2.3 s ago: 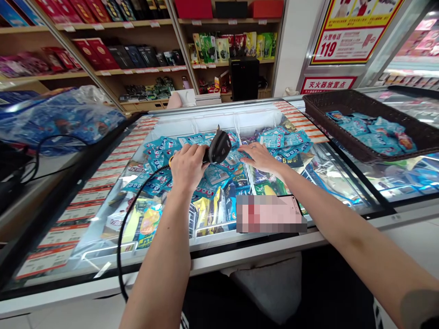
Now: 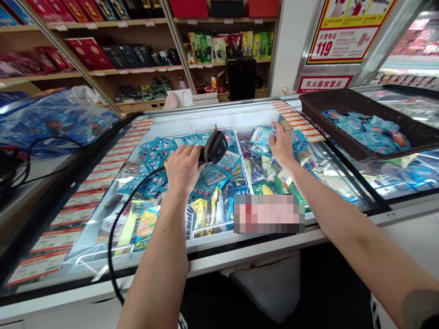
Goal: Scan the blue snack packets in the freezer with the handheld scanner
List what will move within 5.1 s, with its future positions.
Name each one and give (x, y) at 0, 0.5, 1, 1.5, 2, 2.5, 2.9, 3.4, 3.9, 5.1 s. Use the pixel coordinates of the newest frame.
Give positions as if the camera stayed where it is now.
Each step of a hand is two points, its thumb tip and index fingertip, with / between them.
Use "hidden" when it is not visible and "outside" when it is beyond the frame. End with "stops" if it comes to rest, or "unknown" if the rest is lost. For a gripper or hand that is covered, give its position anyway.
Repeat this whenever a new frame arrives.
black handheld barcode scanner: (208, 152) (203, 150) (204, 150) (206, 151) (210, 152) (217, 158) (219, 159) (220, 160) (220, 160) (177, 148)
blue snack packet: (228, 162) (228, 162) (233, 157) (236, 157) (239, 150) (249, 140) (251, 138) (252, 138) (251, 138) (247, 148)
left hand: (204, 162)/(205, 150) (200, 160)/(198, 149) (201, 161)/(200, 149) (203, 161)/(202, 150) (206, 161)/(205, 151) (212, 165)/(214, 155) (213, 166)/(215, 156) (215, 167)/(216, 157) (215, 167)/(216, 158) (181, 157)/(173, 151)
right hand: (271, 131)/(271, 122) (248, 150)/(249, 149) (240, 168)/(241, 164) (247, 157)/(247, 148) (244, 158)/(247, 145) (258, 142)/(256, 132) (262, 138)/(259, 127) (264, 138)/(261, 127) (264, 140)/(260, 127) (256, 144)/(254, 142)

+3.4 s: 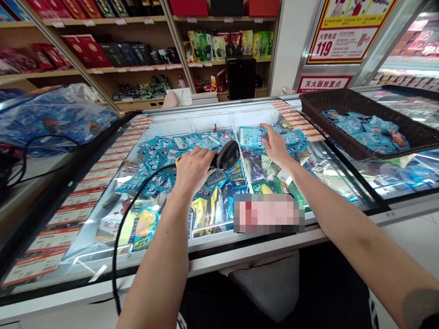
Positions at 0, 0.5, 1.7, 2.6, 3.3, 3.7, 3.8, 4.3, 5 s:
black handheld barcode scanner: (220, 159) (220, 159) (177, 147) (174, 146) (187, 144) (205, 150) (206, 151) (220, 159) (226, 163)
blue snack packet: (252, 137) (251, 137) (247, 147) hidden hidden hidden hidden hidden hidden
blue snack packet: hidden hidden hidden (202, 150) (233, 141) (253, 139) (254, 143) stops
left hand: (215, 166)/(216, 156) (215, 166)/(216, 157) (181, 156)/(172, 150) (178, 156)/(170, 150) (186, 154)/(181, 142) (203, 160)/(202, 147) (204, 160)/(202, 148) (215, 166)/(216, 155) (221, 169)/(223, 160)
right hand: (264, 138)/(261, 126) (264, 139)/(260, 126) (256, 143)/(254, 141) (209, 159)/(210, 147) (240, 139)/(241, 140) (263, 141)/(258, 140) (262, 143)/(258, 141) (266, 141)/(262, 136) (265, 142)/(260, 137)

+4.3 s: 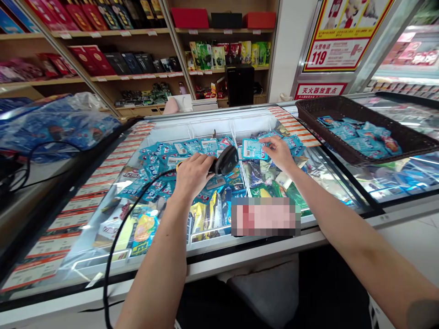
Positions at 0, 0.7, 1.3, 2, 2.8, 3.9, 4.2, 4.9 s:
black handheld barcode scanner: (219, 164) (225, 168) (207, 159) (194, 155) (197, 155) (219, 167) stops
blue snack packet: hidden hidden hidden (225, 159) (233, 161) (248, 151) stops
left hand: (214, 171)/(215, 161) (220, 174)/(221, 165) (204, 167)/(203, 156) (193, 165)/(190, 154) (194, 165)/(192, 153) (214, 173)/(215, 164) stops
right hand: (263, 147)/(259, 142) (262, 148)/(258, 143) (264, 147)/(265, 140) (257, 155)/(254, 148) (241, 164)/(243, 157) (258, 151)/(254, 143) stops

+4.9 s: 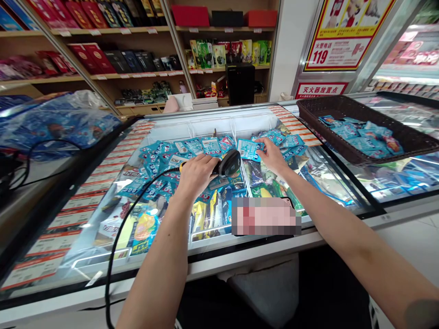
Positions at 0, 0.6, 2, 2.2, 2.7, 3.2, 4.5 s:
black handheld barcode scanner: (222, 166) (208, 158) (186, 152) (186, 152) (190, 153) (210, 157) (228, 167)
blue snack packet: hidden hidden (225, 168) (226, 167) (229, 166) (255, 150) (254, 148)
left hand: (217, 172)/(218, 164) (204, 166)/(205, 156) (186, 162)/(181, 152) (186, 162)/(182, 152) (190, 163)/(186, 153) (207, 166)/(206, 156) (225, 173)/(225, 163)
right hand: (259, 150)/(255, 142) (258, 152)/(254, 143) (228, 172)/(220, 170) (231, 168)/(230, 168) (235, 173)/(224, 151) (263, 142)/(265, 137) (262, 141)/(264, 143)

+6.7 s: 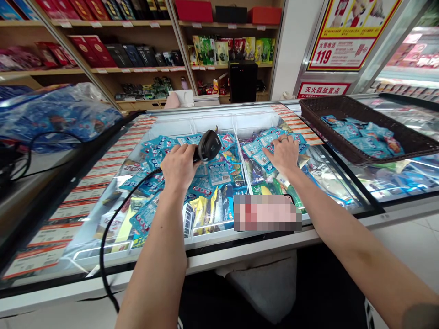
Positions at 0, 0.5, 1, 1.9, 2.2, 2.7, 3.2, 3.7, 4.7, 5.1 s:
black handheld barcode scanner: (201, 151) (199, 150) (197, 150) (222, 159) (228, 161) stops
blue snack packet: (219, 175) (219, 175) (219, 175) (256, 144) stops
left hand: (200, 159)/(197, 151) (198, 159)/(196, 150) (196, 160)/(194, 149) (218, 167)/(219, 157) (223, 168)/(224, 159) stops
right hand: (263, 146)/(272, 146) (259, 146)/(264, 145) (225, 170)/(221, 162) (262, 145)/(268, 142) (263, 144)/(268, 143) (263, 144)/(268, 143) (263, 145)/(268, 143) (262, 144)/(268, 143) (262, 144)/(268, 142) (263, 143)/(270, 138)

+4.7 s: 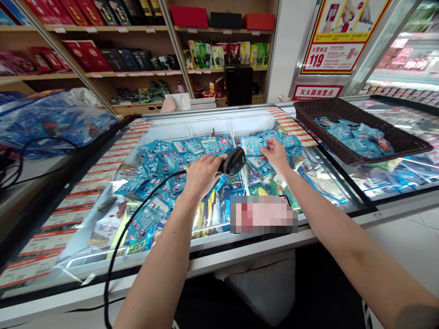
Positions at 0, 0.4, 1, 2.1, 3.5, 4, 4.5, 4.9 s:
left hand: (221, 172)/(222, 162) (221, 172)/(221, 162) (221, 172)/(221, 162) (224, 155)/(206, 111) outside outside outside outside/(422, 293)
right hand: (257, 146)/(264, 144) (259, 146)/(265, 140) (263, 147)/(267, 136) (290, 156)/(298, 110) (363, 205)/(380, 169) (344, 205)/(363, 175) (340, 208)/(353, 171) (331, 209)/(337, 175)

